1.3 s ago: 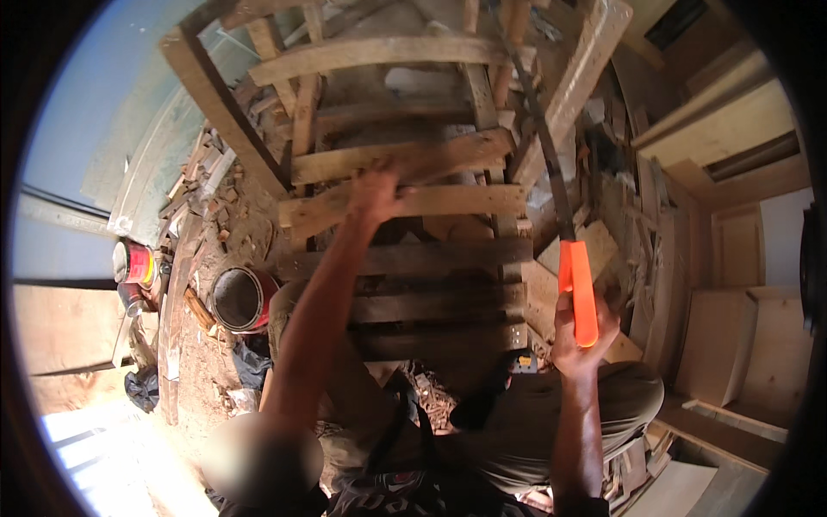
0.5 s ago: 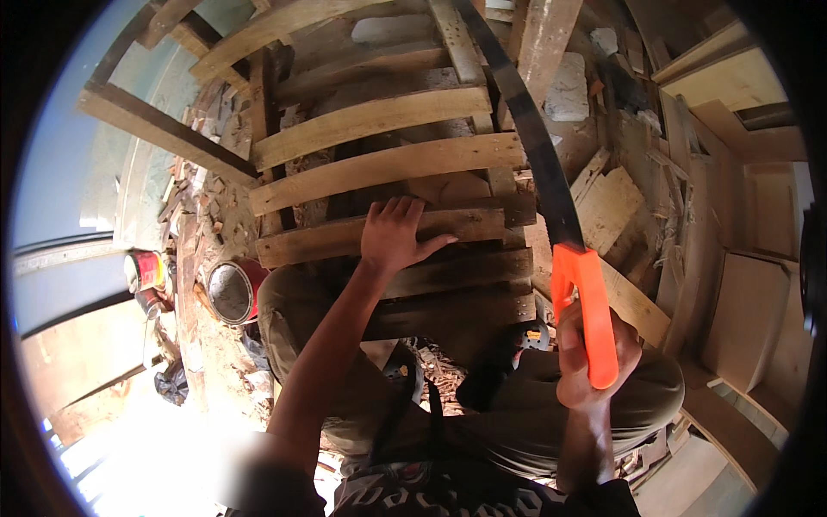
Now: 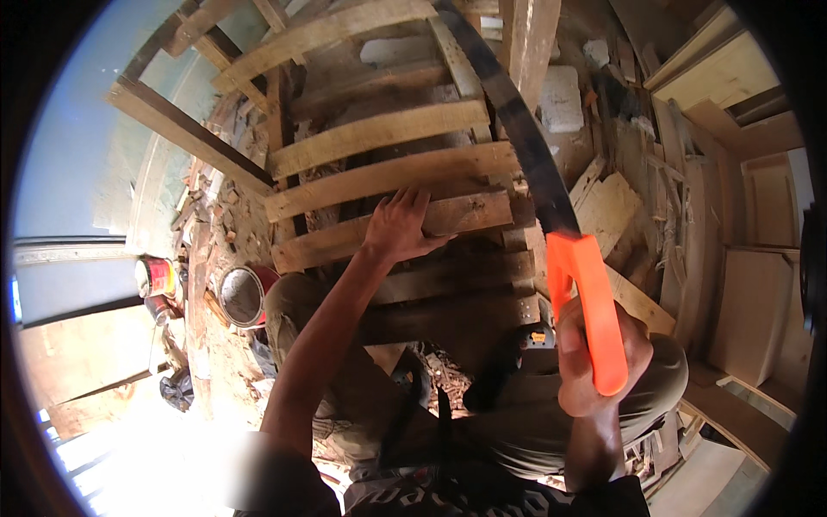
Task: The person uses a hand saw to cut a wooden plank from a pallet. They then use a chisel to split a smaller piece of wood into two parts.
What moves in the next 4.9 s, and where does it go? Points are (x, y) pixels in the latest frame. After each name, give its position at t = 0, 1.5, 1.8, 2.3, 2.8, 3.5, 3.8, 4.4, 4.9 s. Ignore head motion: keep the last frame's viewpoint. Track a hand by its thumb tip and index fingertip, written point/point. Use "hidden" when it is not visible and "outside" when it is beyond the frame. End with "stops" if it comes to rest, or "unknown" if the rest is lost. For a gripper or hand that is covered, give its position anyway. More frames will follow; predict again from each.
hand saw with orange handle: (545, 181) (531, 63) (517, 87) (546, 95) hidden (739, 274) (769, 402) (735, 463) (724, 338)
thick wooden plank: (393, 229) (340, 80) (352, 75) (349, 88) (444, 184) (449, 211) (440, 191) (465, 202) (466, 203)
left hand: (448, 234)/(425, 193) (270, 127)/(286, 86) (279, 126)/(288, 88) (257, 126)/(281, 85) (523, 202)/(480, 149) (534, 218)/(508, 174) (522, 190)/(496, 156) (528, 215)/(520, 173) (522, 211)/(509, 163)
right hand: (560, 329)/(567, 306) (593, 283)/(586, 293) (582, 280)/(583, 275) (600, 308)/(614, 290) (755, 327)/(728, 354) (705, 314)/(688, 325) (725, 406)/(707, 396) (722, 482)/(721, 452) (670, 344)/(659, 344)

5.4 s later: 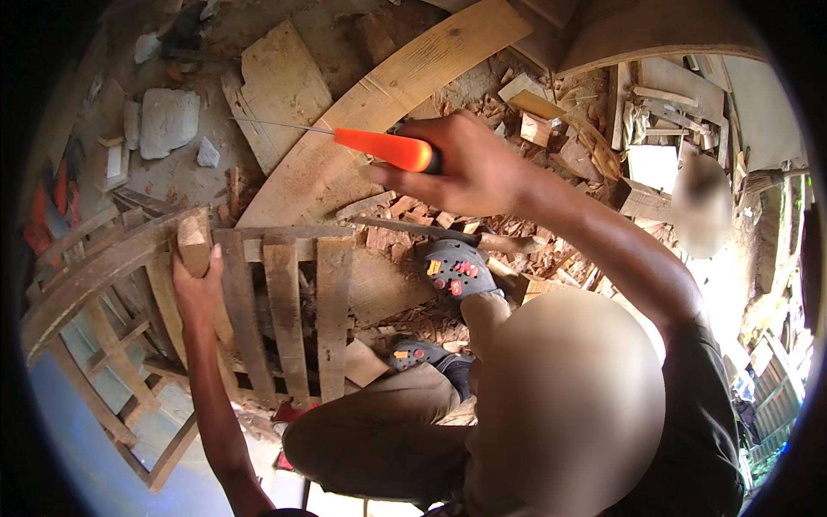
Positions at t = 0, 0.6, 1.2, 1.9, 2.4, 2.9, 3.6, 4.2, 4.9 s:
hand saw with orange handle: (329, 132) (291, 149) (356, 159) (346, 164) (346, 164) (346, 164) (346, 164) (360, 145) (354, 145)
thick wooden plank: (199, 278) (181, 294) (150, 403) (281, 483) (298, 502) outside (275, 341) (298, 298) (311, 299)
thin scrap wood slat: hidden hidden hidden (556, 258) (647, 198) (676, 138) stops
left hand: (212, 252)/(187, 242) (206, 286)/(175, 264) (135, 450)/(98, 400) outside/(214, 484) outside/(249, 499) outside (338, 253)/(265, 230) (347, 237)/(298, 240) (352, 233)/(298, 243)
right hand: (378, 187)/(401, 171) (310, 216)/(337, 203) (438, 227)/(430, 201) (556, 302)/(563, 256) (658, 263)/(680, 223) (607, 300)/(611, 265) (455, 218)/(447, 202) (436, 205)/(423, 176) (465, 179)/(476, 200)

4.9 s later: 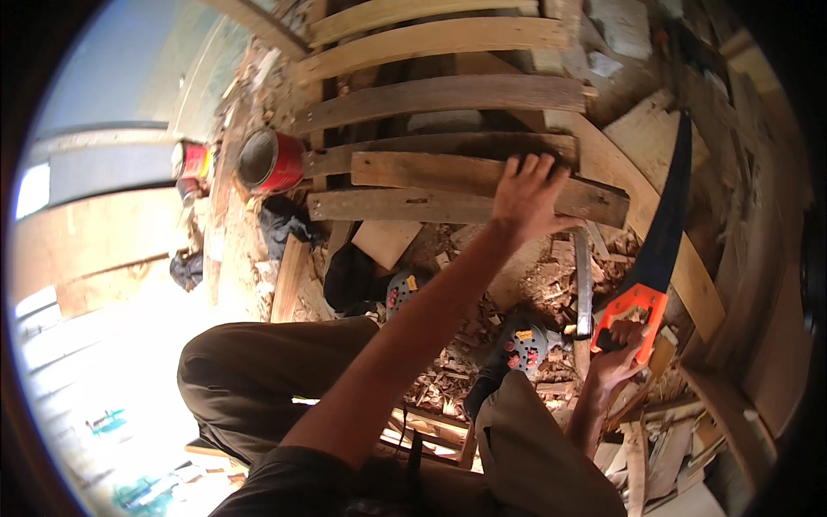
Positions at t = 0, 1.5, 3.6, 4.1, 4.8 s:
hand saw with orange handle: (663, 239) (605, 227) (584, 276) (589, 251) (592, 215)
thick wooden plank: (488, 178) (494, 150) (501, 157) (503, 153) (499, 150)
left hand: (573, 227)/(561, 171) (560, 194)/(560, 147) (570, 142)/(558, 147) (571, 140)/(559, 145) (568, 128)/(555, 129)
right hand: (646, 330)/(627, 340) (582, 330)/(579, 335) (547, 371)/(547, 369) (561, 346)/(560, 343) (574, 325)/(571, 319)

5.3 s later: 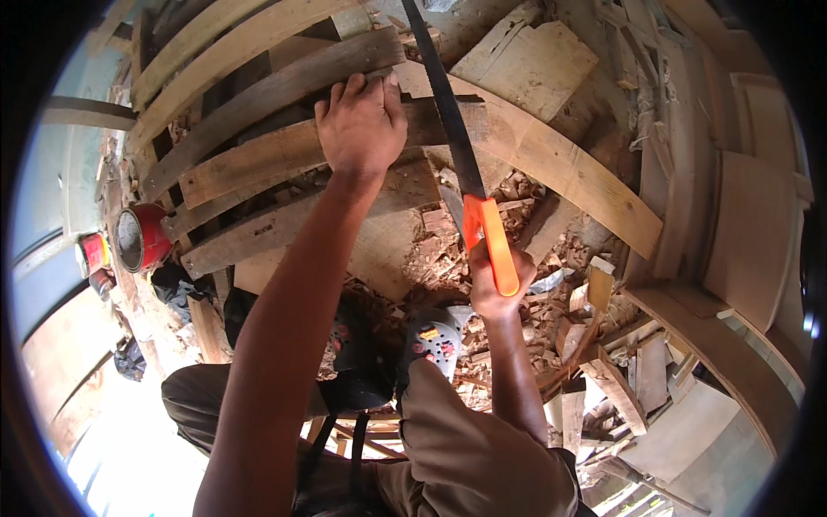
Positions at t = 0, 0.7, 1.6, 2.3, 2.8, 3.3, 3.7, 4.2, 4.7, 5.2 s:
hand saw with orange handle: (459, 145) (452, 165) (456, 134) (467, 201) (457, 133) (460, 126) (475, 206) (477, 235) (479, 150) (469, 137)
thick wooden plank: (329, 140) (319, 141) (332, 157) (341, 159) (335, 154) (331, 148) (326, 153) (329, 154) (336, 145) (326, 148)
left hand: (393, 83)/(385, 87) (390, 90)/(384, 89) (397, 108)/(387, 115) (404, 112)/(398, 114) (398, 106)/(389, 114) (401, 103)/(392, 106) (402, 104)/(394, 110) (403, 108)/(394, 113) (406, 100)/(397, 104) (407, 100)/(397, 106)
right hand: (478, 252)/(478, 257) (453, 259)/(463, 248) (464, 296)/(466, 285) (469, 322)/(478, 306) (463, 252)/(465, 252) (488, 220)/(490, 241) (483, 303)/(480, 301) (481, 308)/(478, 294) (479, 277)/(476, 275) (470, 247)/(470, 259)

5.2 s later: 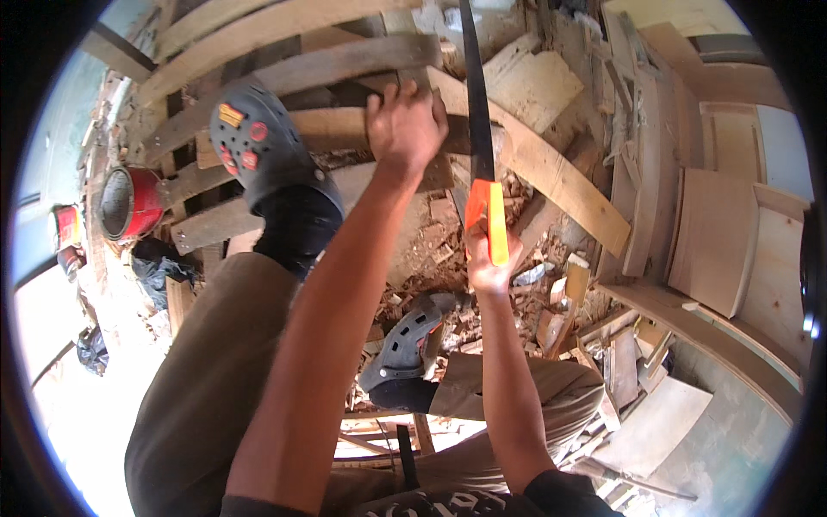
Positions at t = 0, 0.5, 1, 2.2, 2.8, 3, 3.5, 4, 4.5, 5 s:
hand saw with orange handle: (481, 136) (482, 158) (498, 196) (499, 199) (496, 202) (490, 251) (496, 216) (508, 173) (505, 166) (509, 161)
thick wooden plank: (351, 129) (350, 132) (372, 152) (383, 149) (383, 152) (377, 151) (378, 146) (387, 148) (366, 143) (375, 137)
left hand: (434, 97)/(422, 102) (440, 110)/(435, 105) (458, 145)/(452, 140) (464, 138)/(455, 139) (461, 137)/(453, 135) (459, 135)/(448, 134) (462, 130)/(451, 127) (466, 123)/(456, 125) (474, 143)/(459, 126) (460, 173)/(460, 124)
right hand: (474, 231)/(474, 241) (470, 250)/(467, 261) (467, 292)/(462, 295) (476, 304)/(474, 290) (485, 290)/(484, 287) (484, 323)/(484, 313) (490, 303)/(493, 297) (500, 261)/(496, 273) (500, 254)/(498, 265) (509, 239)/(509, 245)

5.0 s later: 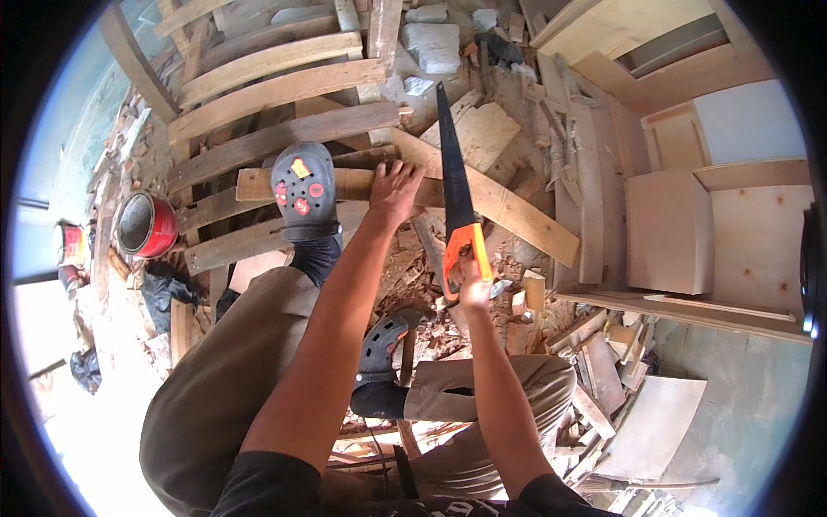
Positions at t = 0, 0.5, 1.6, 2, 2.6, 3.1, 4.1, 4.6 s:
hand saw with orange handle: (456, 194) (415, 237) (507, 225) (486, 208) (475, 206) (442, 231) (507, 237) (503, 241)
thick wooden plank: (351, 184) (346, 172) (352, 166) (354, 166) (351, 165) (351, 166) (353, 166) (364, 92)
left hand: (419, 209)/(416, 170) (402, 219)/(415, 183) (406, 204)/(405, 160) (421, 168)/(408, 150) (411, 146)/(387, 133) (412, 152)/(398, 148) (420, 200)/(417, 159) (428, 93)/(422, 53)
right hand: (462, 256)/(464, 261) (398, 279)/(401, 291) (448, 285)/(445, 285) (428, 265)/(432, 265) (412, 272)/(416, 281) (415, 336)/(416, 337) (459, 297)/(476, 279) (448, 322)/(467, 298)

